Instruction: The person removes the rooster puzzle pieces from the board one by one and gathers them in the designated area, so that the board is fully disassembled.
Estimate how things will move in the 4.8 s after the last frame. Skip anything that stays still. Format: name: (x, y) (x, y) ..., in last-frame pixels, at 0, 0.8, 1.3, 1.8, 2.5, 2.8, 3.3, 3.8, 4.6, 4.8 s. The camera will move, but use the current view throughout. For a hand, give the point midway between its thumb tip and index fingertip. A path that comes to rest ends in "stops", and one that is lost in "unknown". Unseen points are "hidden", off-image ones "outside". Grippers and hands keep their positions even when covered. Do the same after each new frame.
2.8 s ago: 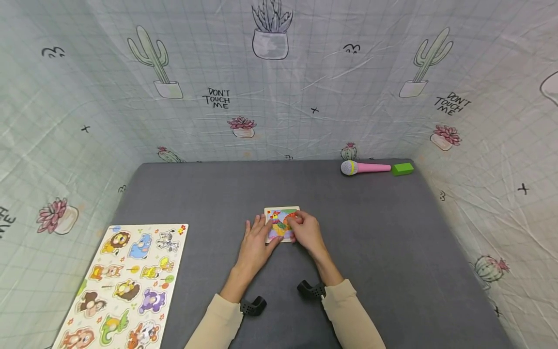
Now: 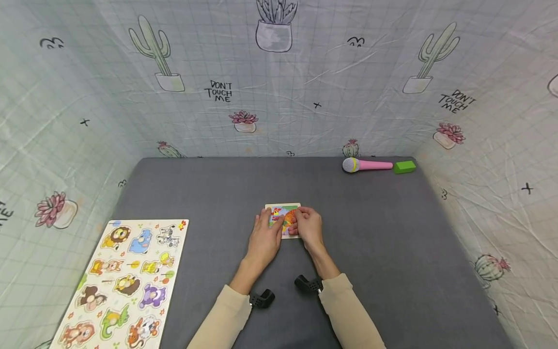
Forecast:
green and orange rooster tail puzzle piece: (293, 210) (293, 210) (293, 210) (293, 210) (293, 210) (293, 210) (292, 209) (295, 207) (329, 197) (338, 195)
right hand: (294, 210) (295, 210) (295, 209) (293, 207) (292, 206) (293, 207) (293, 207) (297, 207) (332, 196) (340, 194)

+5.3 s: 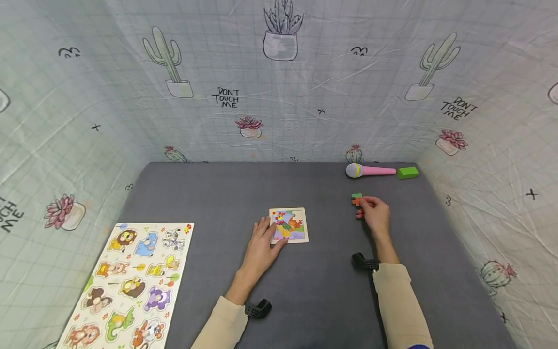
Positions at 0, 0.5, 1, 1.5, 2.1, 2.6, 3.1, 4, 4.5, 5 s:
green and orange rooster tail puzzle piece: (357, 200) (369, 197) stops
right hand: (359, 199) (373, 197) (374, 196) (375, 197) (376, 196) (365, 195) (349, 195) (318, 203) (302, 209) (294, 215)

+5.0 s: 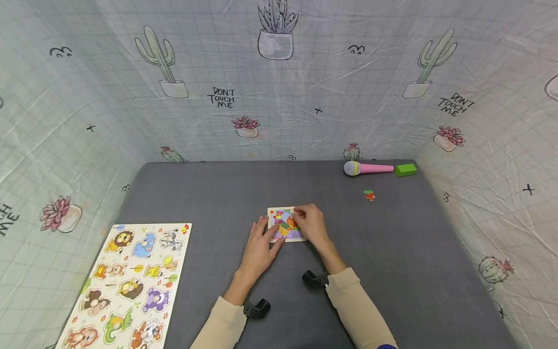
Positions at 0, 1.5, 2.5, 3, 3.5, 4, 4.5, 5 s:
light blue, green and red puzzle piece: (286, 213) (285, 213) (287, 209) (290, 208) (300, 207) (317, 201) (333, 197) (346, 196)
right hand: (292, 213) (290, 216) (293, 214) (296, 211) (304, 207) (321, 201) (339, 197) (352, 195)

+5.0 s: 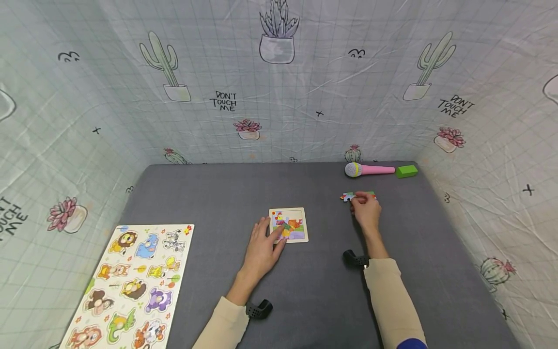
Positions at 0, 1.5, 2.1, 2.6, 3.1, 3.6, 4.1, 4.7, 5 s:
right hand: (353, 196) (351, 196) (344, 197) (328, 197) (300, 201) (284, 214) (279, 220) stops

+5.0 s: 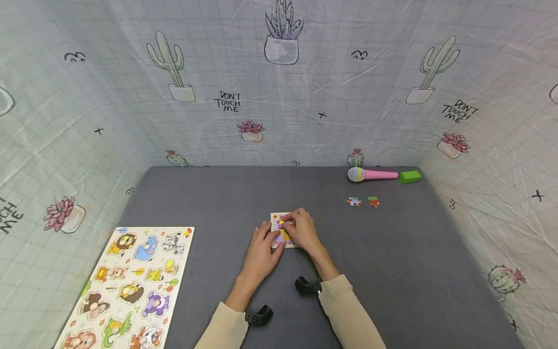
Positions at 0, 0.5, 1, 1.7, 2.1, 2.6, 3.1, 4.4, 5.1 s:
rooster head puzzle piece: (279, 220) (278, 219) (279, 218) (285, 214) (302, 207) (322, 203) (334, 201) stops
right hand: (282, 224) (281, 222) (281, 218) (290, 212) (306, 205) (326, 202) (337, 201) stops

